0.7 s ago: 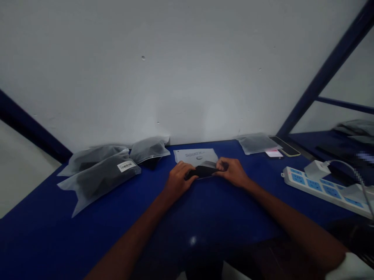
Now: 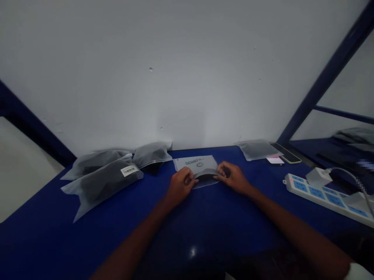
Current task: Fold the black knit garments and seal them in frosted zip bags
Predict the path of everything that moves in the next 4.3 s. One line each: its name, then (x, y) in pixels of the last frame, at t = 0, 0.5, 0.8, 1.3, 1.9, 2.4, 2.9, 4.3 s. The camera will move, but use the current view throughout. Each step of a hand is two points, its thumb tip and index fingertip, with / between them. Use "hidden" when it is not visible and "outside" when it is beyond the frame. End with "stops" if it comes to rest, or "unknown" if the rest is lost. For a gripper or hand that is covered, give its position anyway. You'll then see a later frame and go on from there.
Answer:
frosted zip bag with printed logo: (198, 168) (200, 168) (203, 166) (204, 167) (201, 162) (193, 164) (186, 169) (200, 166)
left hand: (196, 180)/(191, 182) (189, 178)/(189, 177) (186, 181)/(193, 179) (201, 188)/(202, 193) (174, 169)/(178, 172) (193, 183)/(196, 176) (203, 184)/(202, 188) (187, 173)/(187, 175)
right hand: (214, 176)/(219, 174) (224, 170)/(223, 171) (220, 170)/(223, 165) (208, 185)/(209, 191) (225, 162)/(224, 166) (217, 175)/(210, 172) (212, 183)/(205, 183) (212, 183)/(209, 175)

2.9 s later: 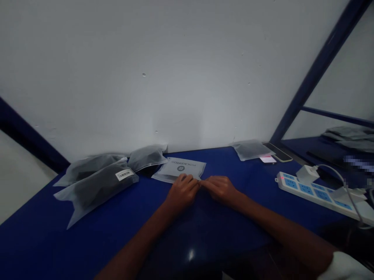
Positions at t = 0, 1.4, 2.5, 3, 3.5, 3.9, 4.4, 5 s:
black knit garment: hidden (194, 174) (202, 171) (201, 175) (205, 193) (206, 210) (207, 208) (205, 196)
frosted zip bag with printed logo: (180, 170) (193, 167) (182, 167) (195, 159) stops
left hand: (197, 185)/(197, 189) (182, 175)/(182, 177) (181, 175)/(185, 176) (177, 163)/(184, 166) (188, 188)/(192, 171) (195, 186)/(192, 177) (189, 206)/(194, 198) (193, 216)/(204, 197)
right hand: (206, 184)/(199, 184) (206, 183)/(203, 176) (218, 173)/(209, 160) (213, 180)/(204, 164) (218, 171)/(221, 153) (208, 180)/(208, 159) (212, 182)/(212, 172) (215, 191)/(207, 191)

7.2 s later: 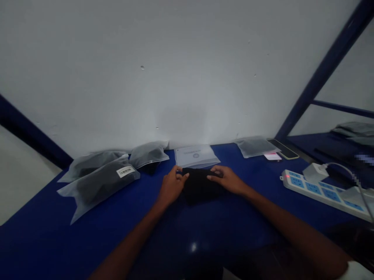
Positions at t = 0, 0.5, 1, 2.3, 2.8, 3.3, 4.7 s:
black knit garment: (202, 184) (202, 189) (227, 165) (228, 172) (199, 197) (203, 185) (204, 185)
frosted zip bag with printed logo: (196, 156) (196, 156) (194, 158) (190, 160) (201, 161) (197, 159) (201, 161)
left hand: (190, 173)/(186, 174) (193, 182)/(188, 182) (186, 172)/(181, 158) (182, 172)/(189, 167) (189, 173)/(196, 161) (189, 178)/(199, 163) (189, 189)/(204, 172)
right hand: (208, 177)/(210, 177) (209, 193)/(205, 160) (222, 164)/(222, 158) (220, 167)/(220, 158) (204, 191)/(191, 186) (209, 176)/(197, 167) (215, 182)/(198, 167)

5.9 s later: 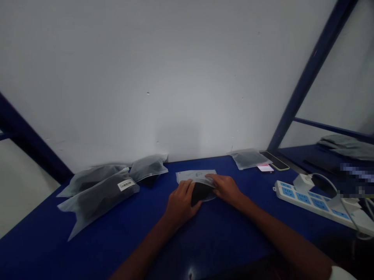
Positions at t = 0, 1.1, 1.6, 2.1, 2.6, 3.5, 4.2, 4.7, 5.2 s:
frosted zip bag with printed logo: (197, 180) (198, 184) (198, 182) (198, 180) (201, 179) (203, 177) (192, 174) (182, 179) (197, 171)
left hand: (199, 200)/(196, 184) (184, 189)/(189, 190) (183, 193)/(187, 188) (187, 199)/(192, 193) (187, 190)/(191, 192) (191, 191)/(194, 190) (174, 187)/(179, 186) (198, 196)/(198, 198) (176, 182)/(178, 184)
right hand: (214, 188)/(205, 177) (212, 185)/(207, 180) (215, 187)/(212, 185) (216, 183)/(214, 180) (221, 182)/(214, 178) (207, 187)/(211, 192) (216, 182)/(214, 183) (203, 195)/(206, 201) (221, 173)/(222, 177)

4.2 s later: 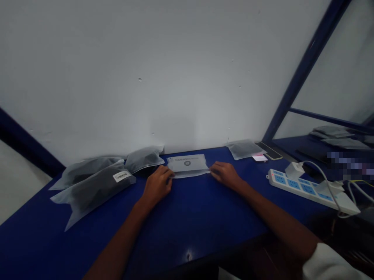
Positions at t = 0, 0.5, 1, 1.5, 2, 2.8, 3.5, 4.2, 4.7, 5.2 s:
black knit garment: hidden hidden hidden hidden hidden (196, 179) (192, 186) (204, 166) (189, 194) (195, 184)
frosted zip bag with printed logo: (188, 165) (178, 170) (193, 161) (193, 162) (191, 165) (197, 168) (193, 167) (185, 167) (197, 164) (197, 164)
left hand: (171, 178)/(175, 177) (194, 185)/(195, 187) (172, 173)/(175, 174) (173, 174)/(176, 172) (178, 178)/(175, 175) (187, 179)/(188, 180) (178, 174)/(180, 172) (179, 174)/(180, 172) (181, 169)/(181, 171) (185, 183)/(183, 171)
right hand: (212, 172)/(210, 173) (200, 184)/(202, 190) (217, 164)/(218, 167) (217, 164)/(218, 168) (212, 168)/(214, 170) (191, 200)/(190, 181) (198, 201)/(190, 191) (214, 162)/(207, 150) (195, 218)/(187, 173) (207, 174)/(199, 169)

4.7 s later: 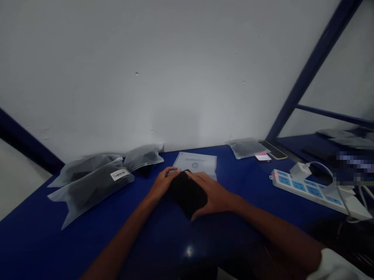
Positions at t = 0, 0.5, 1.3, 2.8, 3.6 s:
black knit garment: (188, 194) (194, 183) (197, 184) (203, 182) (200, 182)
left hand: (180, 168)/(180, 169) (183, 183)/(183, 169) (181, 187)/(192, 177) (192, 176)/(185, 192) (197, 183)/(187, 178)
right hand: (193, 218)/(186, 172) (207, 173)/(199, 168) (202, 184)/(195, 176) (206, 188)/(199, 168) (202, 177)/(201, 165)

